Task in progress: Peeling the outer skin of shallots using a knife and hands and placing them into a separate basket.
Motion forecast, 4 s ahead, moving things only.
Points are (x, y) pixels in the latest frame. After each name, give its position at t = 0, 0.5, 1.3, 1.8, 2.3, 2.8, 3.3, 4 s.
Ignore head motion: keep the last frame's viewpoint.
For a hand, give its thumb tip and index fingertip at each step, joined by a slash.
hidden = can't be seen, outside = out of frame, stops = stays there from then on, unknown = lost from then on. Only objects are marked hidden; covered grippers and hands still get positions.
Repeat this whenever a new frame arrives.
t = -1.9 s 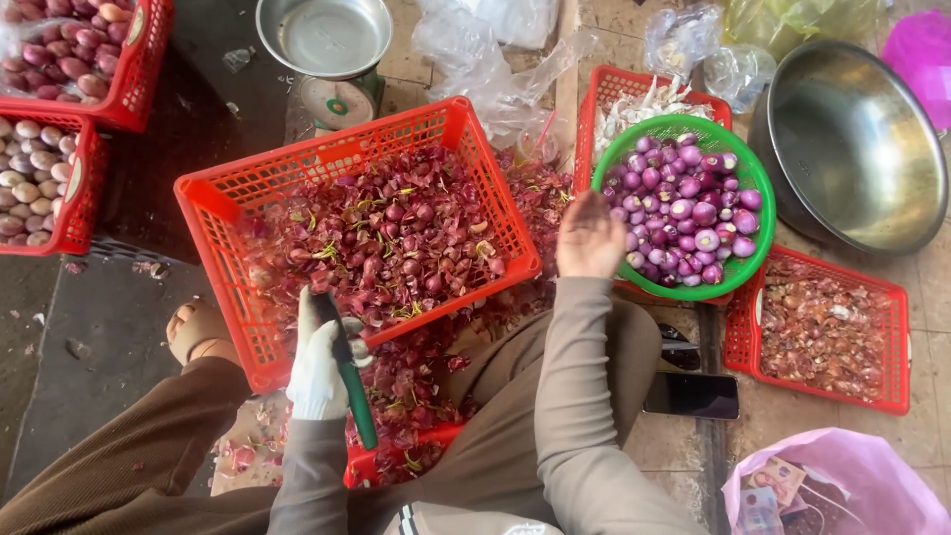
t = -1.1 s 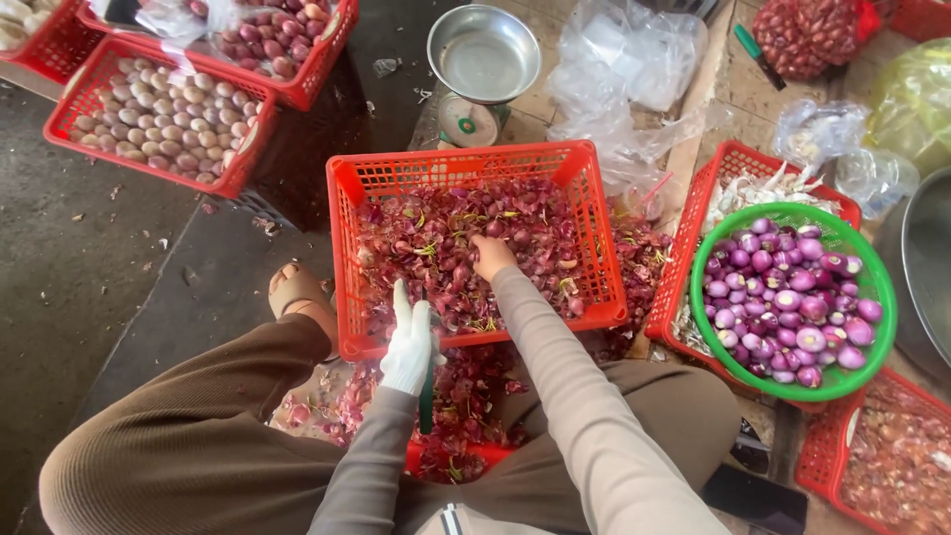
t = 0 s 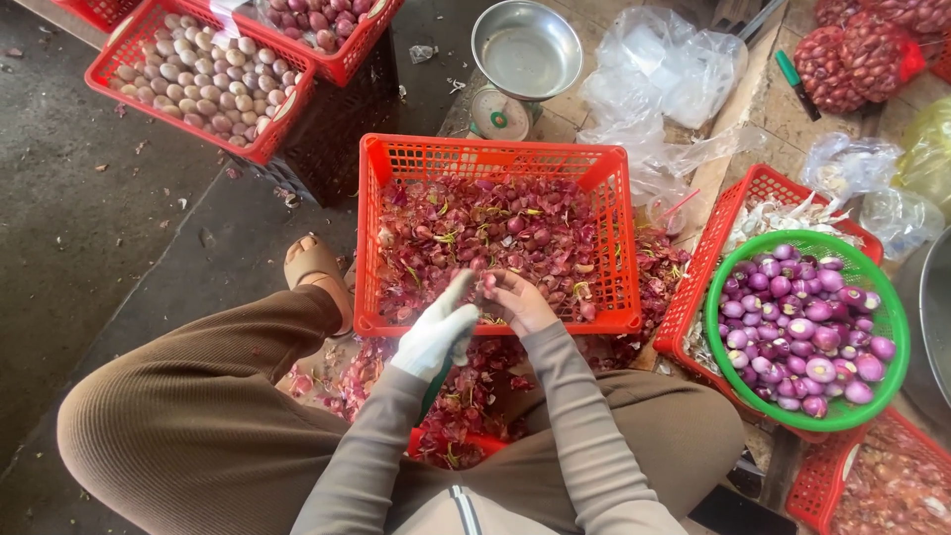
green-handled knife: (446, 358) (455, 351) (438, 349) (459, 355) (445, 350) (457, 359) (455, 358) (455, 337)
left hand: (476, 309)/(464, 267) (478, 308)/(471, 282) (445, 289)/(427, 258) (470, 301)/(468, 287) (456, 291)/(439, 254) (473, 306)/(463, 266) (479, 311)/(465, 264) (485, 313)/(476, 267)

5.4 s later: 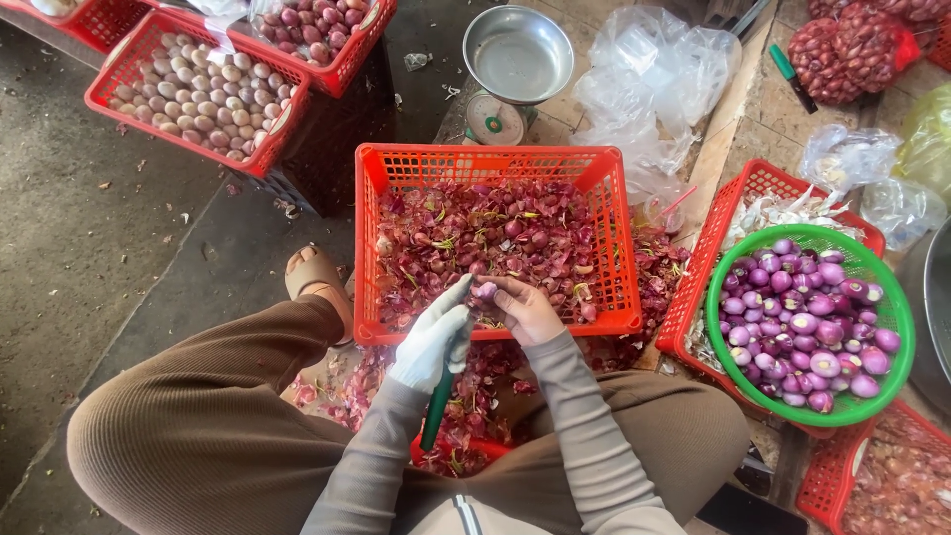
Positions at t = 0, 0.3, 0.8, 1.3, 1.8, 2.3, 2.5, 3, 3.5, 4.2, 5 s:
green-handled knife: (447, 369) (449, 365) (452, 364) (453, 362) (449, 367) (443, 361) (436, 351) (432, 352) (449, 338) (444, 352) (441, 340)
small purple shallot: (484, 290) (485, 289) (490, 288) (486, 288) (489, 291) (497, 282) (490, 277) (476, 267) hidden hidden hidden
left hand: (464, 311)/(466, 274) (464, 308)/(459, 271) (471, 315)/(466, 273) (469, 308)/(463, 269) (468, 314)/(470, 272) (444, 295)/(436, 266) (431, 287)/(418, 260) (426, 290)/(417, 265) (479, 322)/(472, 279) (455, 294)/(457, 287) (461, 297)/(451, 268)
right hand: (494, 289)/(482, 274) (488, 288)/(478, 271) (496, 287)/(495, 275) (492, 291)/(487, 270) (499, 289)/(489, 276) (511, 270)/(495, 262) (484, 253)/(485, 258) (473, 282)/(480, 259) (488, 308)/(482, 281) (477, 300)/(475, 282) (490, 286)/(481, 268)

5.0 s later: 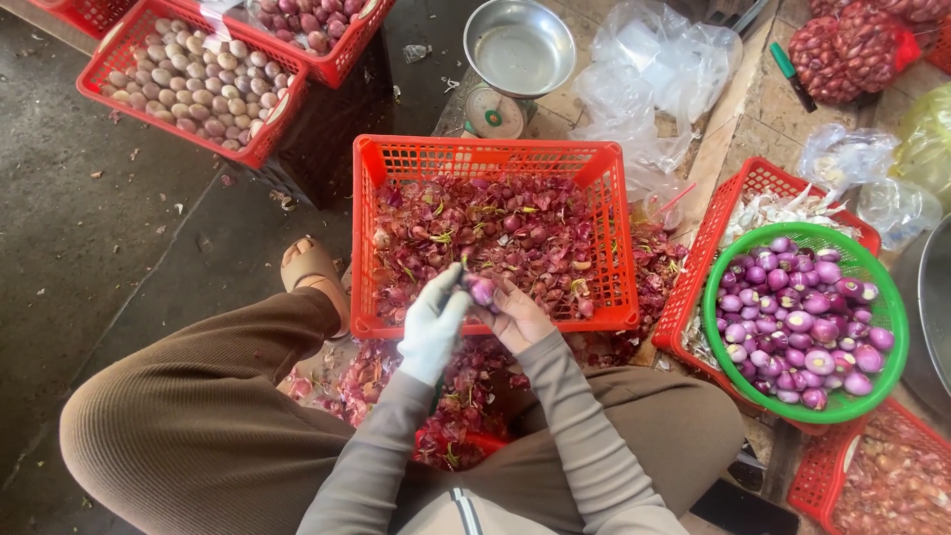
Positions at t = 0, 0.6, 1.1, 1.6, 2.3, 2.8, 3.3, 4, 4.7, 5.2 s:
green-handled knife: (444, 336) (460, 336) (461, 345) (445, 351) (468, 374) (445, 358) (454, 362) (457, 351) (447, 355) (462, 338)
sprouted purple shallot: (481, 290) (496, 276) (493, 275) (490, 279) (496, 280) (502, 287) (487, 293) (492, 285) stops
left hand: (465, 293)/(455, 263) (487, 316)/(479, 270) (484, 323)/(476, 268) (455, 292)/(446, 256) (476, 310)/(477, 273) (450, 290)/(452, 251) (478, 306)/(471, 282) (478, 312)/(474, 278) (456, 292)/(459, 272) (489, 318)/(486, 275)
right hand: (493, 283)/(484, 265) (500, 281)/(509, 273) (496, 283)/(503, 267) (501, 283)/(498, 262) (500, 292)/(505, 276) (502, 286)/(503, 267) (479, 300)/(486, 275) (490, 292)/(486, 269) (507, 284)/(501, 265) (496, 288)/(503, 269)

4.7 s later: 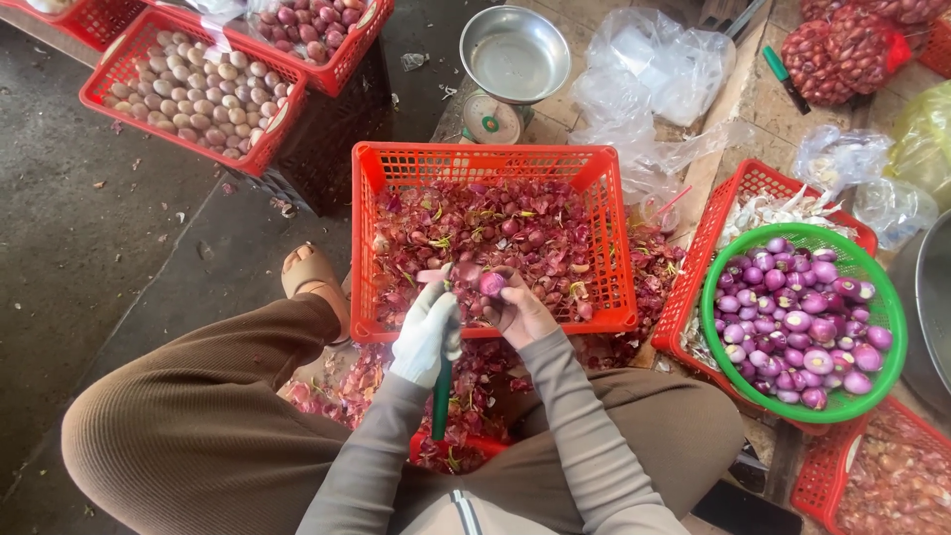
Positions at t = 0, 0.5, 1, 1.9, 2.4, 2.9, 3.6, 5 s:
green-handled knife: (444, 357) (458, 339) (454, 336) (457, 354) (462, 333) (454, 371) (429, 352) (439, 354)
left hand: (452, 294)/(454, 274) (485, 319)/(481, 276) (481, 323)/(477, 275) (481, 323)/(475, 274) (487, 323)/(485, 276) (473, 311)/(459, 266) (432, 306)/(416, 278) (449, 303)/(451, 268)
right hand: (503, 286)/(497, 266) (492, 289)/(499, 270) (501, 285)/(495, 270) (501, 284)/(492, 267) (501, 284)/(496, 269) (523, 278)/(512, 257) (597, 255)/(599, 244) (484, 287)/(480, 274)

